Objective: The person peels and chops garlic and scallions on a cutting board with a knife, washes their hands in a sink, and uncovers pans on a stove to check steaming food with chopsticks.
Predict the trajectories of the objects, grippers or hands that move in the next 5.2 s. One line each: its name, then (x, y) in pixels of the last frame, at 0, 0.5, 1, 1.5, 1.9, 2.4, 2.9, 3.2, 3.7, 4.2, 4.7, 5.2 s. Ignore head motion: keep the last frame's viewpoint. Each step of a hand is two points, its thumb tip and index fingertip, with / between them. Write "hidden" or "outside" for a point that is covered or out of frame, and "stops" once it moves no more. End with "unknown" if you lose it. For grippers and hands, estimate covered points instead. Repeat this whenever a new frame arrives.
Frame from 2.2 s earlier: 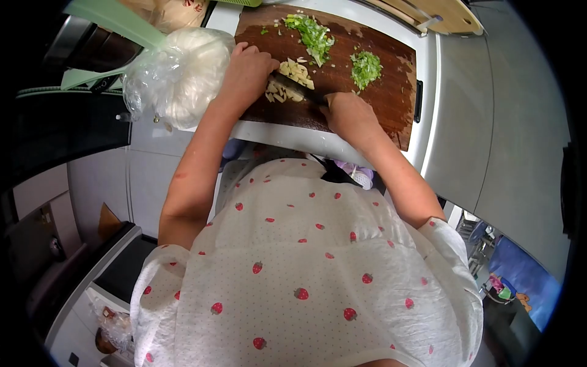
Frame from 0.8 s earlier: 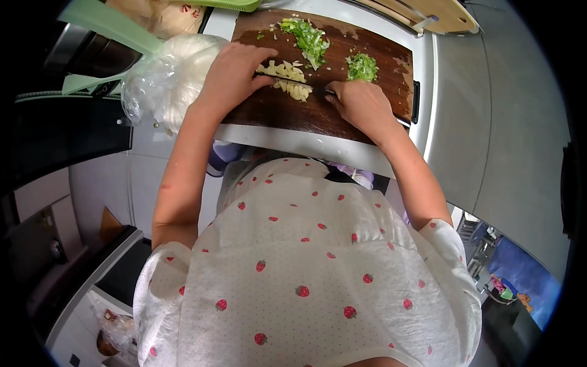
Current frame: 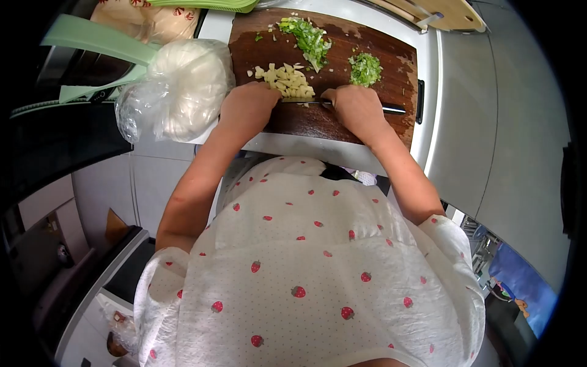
black cleaver: (301, 102) (299, 95) (303, 89) (311, 85) (303, 78) (315, 70) (305, 72) (302, 76) (309, 83) (301, 88) (290, 74) (290, 99)
chopped garlic pile: (287, 81) (287, 81) (287, 81) (287, 81) (287, 81) (287, 81) (287, 81) (287, 81) (287, 81) (287, 81) (287, 81) (275, 86)
left hand: (270, 101)/(273, 100) (269, 96)/(269, 91) (272, 84)/(274, 83) (279, 79)/(280, 79) (271, 73)/(274, 67) (285, 59)/(287, 56) (276, 62)/(279, 59) (270, 72)/(273, 69) (278, 78)/(277, 74) (271, 84)/(272, 84) (251, 90)/(258, 78) (229, 118)/(235, 114)
right hand: (338, 102)/(331, 100) (338, 99)/(333, 98) (332, 98)/(331, 96) (333, 98)/(336, 94) (341, 91)/(338, 89) (337, 84)/(339, 84) (329, 85)/(336, 82) (328, 88)/(332, 86) (329, 96)/(330, 90) (331, 101)/(330, 98) (332, 103)/(335, 99) (335, 123)/(339, 113)

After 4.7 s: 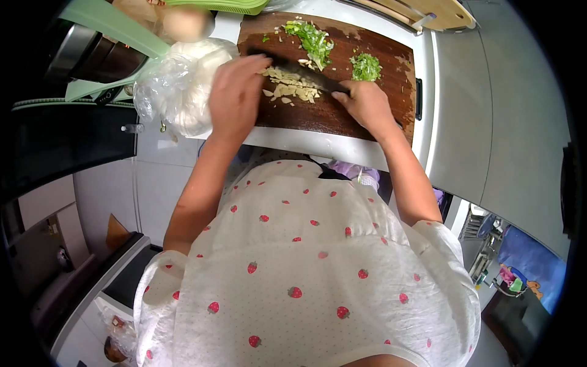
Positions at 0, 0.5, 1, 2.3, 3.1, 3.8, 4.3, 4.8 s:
black cleaver: (297, 70) (297, 94) (327, 58) (305, 73) (303, 88) (309, 84) (306, 74) (303, 62)
chopped garlic pile: (292, 84) (287, 73) (300, 78) stops
left hand: (264, 76)/(270, 65) (239, 110)/(244, 107) (269, 77)/(256, 57) (271, 65)/(277, 61) (272, 85)/(273, 84) (280, 79)/(281, 78) (273, 68)/(280, 63) (275, 61)/(277, 53)
right hand: (336, 96)/(339, 93) (340, 115)/(343, 107) (351, 101)/(355, 102) (339, 83)/(336, 84) (336, 100)/(336, 99) (343, 92)/(340, 91) (341, 81)/(341, 80) (342, 69)/(342, 71)

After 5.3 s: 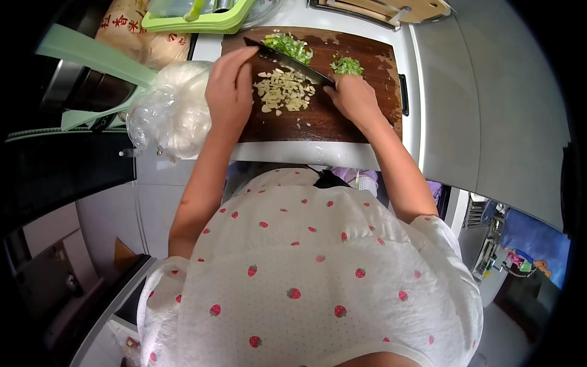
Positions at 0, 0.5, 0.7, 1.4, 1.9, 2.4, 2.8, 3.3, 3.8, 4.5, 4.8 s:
black cleaver: (287, 61) (296, 67) (290, 75) (325, 48) (301, 41) (314, 62) (319, 55) (301, 74) (294, 72) (327, 37) (333, 45)
chopped garlic pile: (284, 91) (284, 91) (289, 94) (293, 72) (274, 84) stops
chopped scallion pile: (290, 46) (290, 46) (290, 46) (290, 46) (290, 51) (285, 80) (284, 80) (277, 75) stops
left hand: (256, 66)/(265, 51) (249, 102)/(239, 84) (273, 87)/(265, 70) (290, 70)/(288, 59) (251, 77)/(241, 66) (257, 49)/(257, 43) (283, 77)/(269, 54) (293, 66)/(252, 40) (231, 50)/(272, 41) (255, 58)/(263, 50) (284, 70)/(280, 60)
right hand: (331, 88)/(333, 90) (330, 104)/(332, 104) (326, 108)/(331, 108) (346, 91)/(348, 91) (328, 68)/(326, 67) (342, 101)/(339, 98) (324, 89)/(326, 91) (323, 112)/(327, 115) (324, 104)/(326, 106) (334, 70)/(337, 75) (341, 80)/(343, 86)

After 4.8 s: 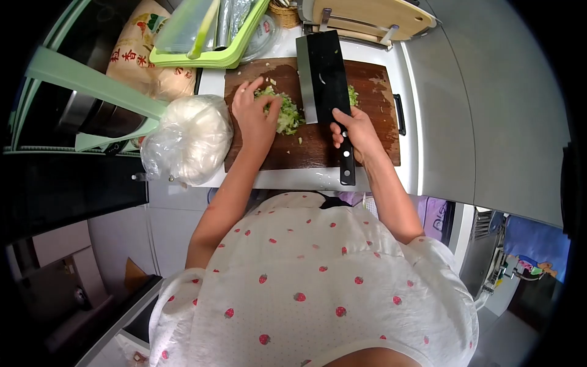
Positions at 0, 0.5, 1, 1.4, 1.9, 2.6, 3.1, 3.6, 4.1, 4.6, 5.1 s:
black cleaver: (323, 76) (312, 85) (318, 88) (317, 92) (396, 85) (285, 78) (285, 72) (338, 79) (384, 94) stops
left hand: (280, 103)/(276, 95) (302, 89)/(302, 84) (309, 104)/(307, 94) (308, 102)/(308, 101) (378, 199)/(375, 193) (253, 129)/(255, 120) (247, 112)/(243, 98) (261, 106)/(258, 92) (300, 120)/(305, 114) (321, 135)/(324, 127) (331, 139)/(335, 132)
right hand: (332, 109)/(335, 115) (323, 120)/(325, 125) (333, 124)/(335, 130) (331, 131)/(334, 137) (401, 121)/(402, 131) (321, 102)/(319, 98) (323, 92)/(319, 88) (353, 111)/(353, 116) (388, 114)/(388, 120) (385, 121)/(395, 127) (384, 124)/(394, 127)

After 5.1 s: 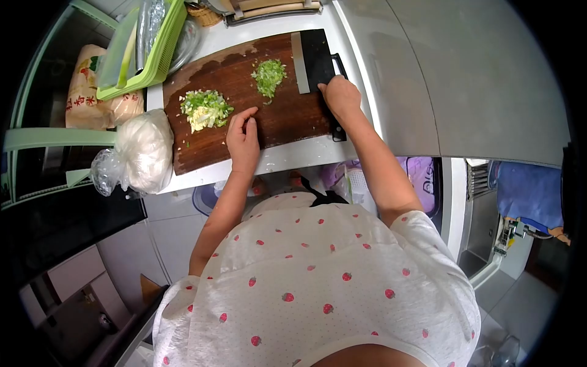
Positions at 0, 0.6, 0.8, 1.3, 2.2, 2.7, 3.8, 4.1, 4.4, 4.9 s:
black cleaver: (313, 61) (313, 70) (315, 88) (319, 83) (322, 93) (322, 93) (322, 93) hidden hidden hidden
left hand: (251, 119)/(255, 111) (265, 126)/(273, 123) (254, 125)/(254, 126) (220, 129)/(223, 122) (142, 102)/(150, 93) (344, 181)/(343, 185) (498, 249)/(497, 250) (508, 213)/(508, 209) (509, 197)/(511, 187) (504, 213)/(504, 213)
right hand: (320, 88)/(335, 88) (322, 96)/(331, 94) (319, 113)/(324, 113) (319, 108)/(334, 100) (243, 139)/(239, 121) (359, 223)/(360, 213) (495, 255)/(495, 249) (506, 220)/(505, 217) (505, 208)/(504, 202) (499, 219)/(499, 216)

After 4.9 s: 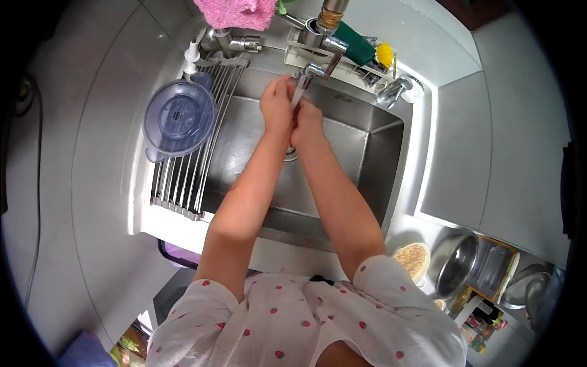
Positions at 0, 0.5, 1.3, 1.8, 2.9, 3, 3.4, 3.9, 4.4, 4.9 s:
left hand: (282, 80)/(290, 76) (299, 92)/(294, 86) (265, 39)/(257, 32) (297, 161)/(307, 153) (395, 328)/(394, 323) (385, 346)/(382, 343) outside outside stops
right hand: (300, 92)/(291, 92) (300, 88)/(284, 86) (294, 92)/(286, 91) (308, 161)/(295, 157) (375, 362)/(377, 358) outside outside outside stops

